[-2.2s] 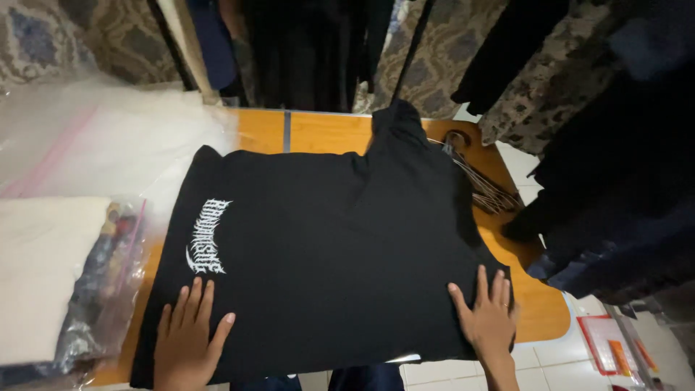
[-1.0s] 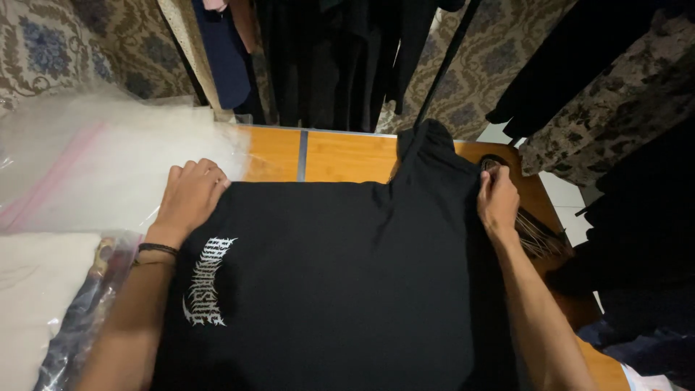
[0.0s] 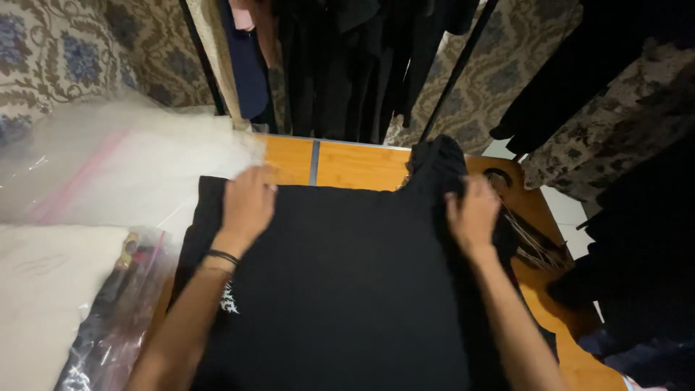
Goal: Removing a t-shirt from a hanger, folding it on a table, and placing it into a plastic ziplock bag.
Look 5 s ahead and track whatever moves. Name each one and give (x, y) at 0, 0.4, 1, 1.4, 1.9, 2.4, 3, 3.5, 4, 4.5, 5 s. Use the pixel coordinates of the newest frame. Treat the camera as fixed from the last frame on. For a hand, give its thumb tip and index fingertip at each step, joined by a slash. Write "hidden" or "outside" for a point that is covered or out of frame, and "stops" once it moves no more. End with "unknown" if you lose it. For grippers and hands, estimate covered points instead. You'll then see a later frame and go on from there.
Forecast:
black long-sleeve t-shirt with white logo: (347, 293) (355, 299) (355, 290) (352, 297) (343, 300) (334, 287) (357, 283) (351, 292) (360, 284) (360, 274) (354, 262)
left hand: (272, 188)/(266, 168) (301, 214)/(281, 186) (270, 208)/(252, 187) (272, 211)/(236, 188) (268, 213)/(238, 194) (237, 341)/(245, 321) (200, 377)/(228, 376) outside (190, 365)/(184, 350) (194, 330)/(191, 321) (200, 303)/(199, 296)
right hand: (451, 195)/(466, 180) (397, 229)/(410, 203) (401, 222)/(413, 200) (409, 224)/(422, 201) (467, 231)/(489, 213) outside outside outside (586, 361)/(574, 351) (545, 301)/(547, 294) (521, 278)/(513, 274)

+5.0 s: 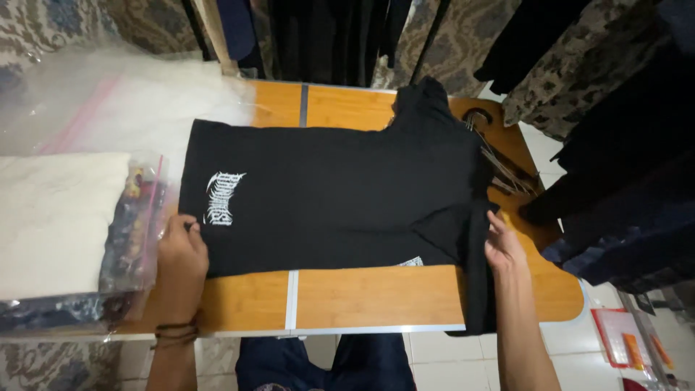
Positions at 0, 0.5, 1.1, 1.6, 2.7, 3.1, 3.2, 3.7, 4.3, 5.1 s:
left hand: (194, 228)/(192, 223) (178, 223)/(175, 219) (193, 246)/(180, 219) (437, 335)/(410, 296) (326, 173)/(319, 146) (313, 159)/(295, 157) (335, 124)/(315, 132) (424, 113)/(433, 100) (307, 175)/(305, 149) (229, 227)/(212, 202)
right hand: (492, 212)/(485, 209) (500, 218)/(497, 215) (481, 242)/(493, 227) (463, 220)/(467, 211) (492, 241)/(493, 235) (489, 239)/(492, 229) (471, 239)/(469, 229) (426, 216)/(418, 198) (478, 210)/(482, 197) (467, 224)/(471, 214)

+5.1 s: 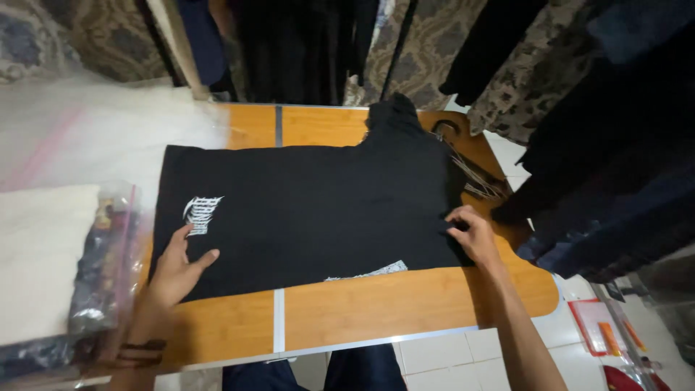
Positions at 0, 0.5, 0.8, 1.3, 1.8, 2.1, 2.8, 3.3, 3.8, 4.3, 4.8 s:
black long-sleeve t-shirt with white logo: (320, 217) (319, 222) (319, 222) (321, 221) (313, 218) (319, 215) (317, 228) (313, 263) (316, 264) (315, 255) (314, 257)
left hand: (211, 248)/(193, 223) (209, 242)/(179, 215) (215, 249)/(184, 212) (205, 259)/(169, 224) (240, 255)/(235, 232) (246, 262)/(229, 230) (234, 280)/(216, 247) (221, 319)/(204, 285) (302, 266)/(290, 238) (312, 273)/(298, 239) (309, 271)/(295, 238)
right hand: (447, 231)/(450, 222) (443, 248)/(441, 240) (440, 246)/(435, 238) (441, 261)/(441, 256) (349, 241)/(350, 215) (354, 240)/(360, 211) (368, 254)/(379, 224) (369, 291)/(381, 256) (362, 266)/(373, 237) (420, 276)/(438, 250) (473, 279)/(486, 261)

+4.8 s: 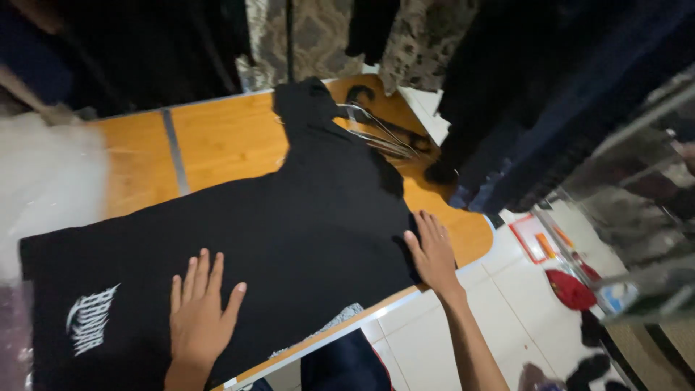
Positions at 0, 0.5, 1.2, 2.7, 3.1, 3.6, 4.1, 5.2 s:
black long-sleeve t-shirt with white logo: (241, 268) (243, 272) (270, 252) (250, 273) (249, 293) (249, 294) (253, 291) (251, 296)
left hand: (241, 284)/(216, 255) (277, 187)/(268, 170) (310, 100)/(306, 97) (112, 237)/(110, 203) (107, 257)/(105, 242) (98, 328)/(93, 299) (83, 328)/(78, 309) (111, 304)/(101, 267)
right hand: (408, 234)/(417, 213) (343, 189)/(346, 176) (322, 181)/(324, 170) (365, 205)/(357, 190) (410, 200)/(393, 182) (410, 216)/(393, 200) (409, 257)/(404, 244) (386, 175)/(389, 179)

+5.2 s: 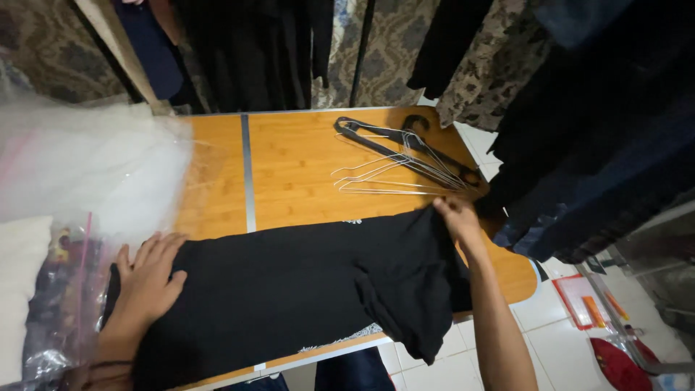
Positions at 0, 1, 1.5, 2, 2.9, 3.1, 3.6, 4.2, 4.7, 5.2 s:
left hand: (180, 271)/(179, 237) (159, 254)/(149, 259) (279, 250)/(274, 228) (342, 251)/(331, 217) (409, 301)/(403, 295) (404, 296)/(400, 295) (386, 252)/(385, 234) (367, 252)/(351, 218) (220, 268)/(203, 242) (151, 256)/(148, 251)
right hand: (438, 201)/(440, 206) (440, 186)/(445, 187) (423, 200)/(423, 190) (401, 218)/(419, 194) (442, 212)/(446, 214) (440, 215)/(446, 218) (417, 221)/(423, 200) (421, 222)/(443, 200) (417, 224)/(437, 201) (416, 226)/(438, 201)

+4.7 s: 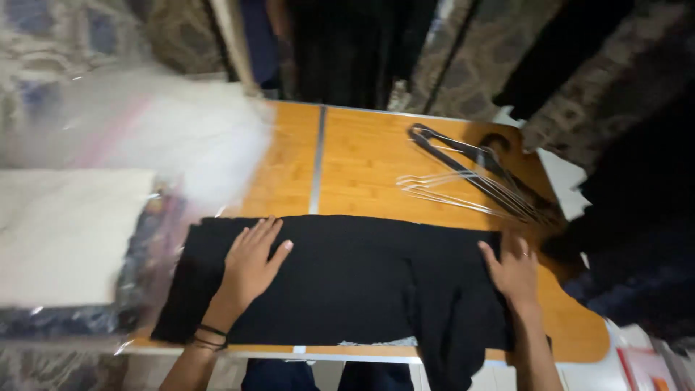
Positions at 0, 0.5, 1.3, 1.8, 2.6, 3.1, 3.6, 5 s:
left hand: (290, 246)/(279, 219) (233, 221)/(230, 216) (275, 257)/(276, 236) (262, 248)/(268, 237) (429, 319)/(423, 290) (409, 329)/(397, 335) unknown
right hand: (482, 247)/(509, 229) (482, 249)/(510, 228) (486, 248)/(505, 233) (439, 309)/(445, 302) (440, 330)/(446, 325) (462, 333)/(472, 324) (480, 310)/(477, 305) (462, 283)/(465, 284)

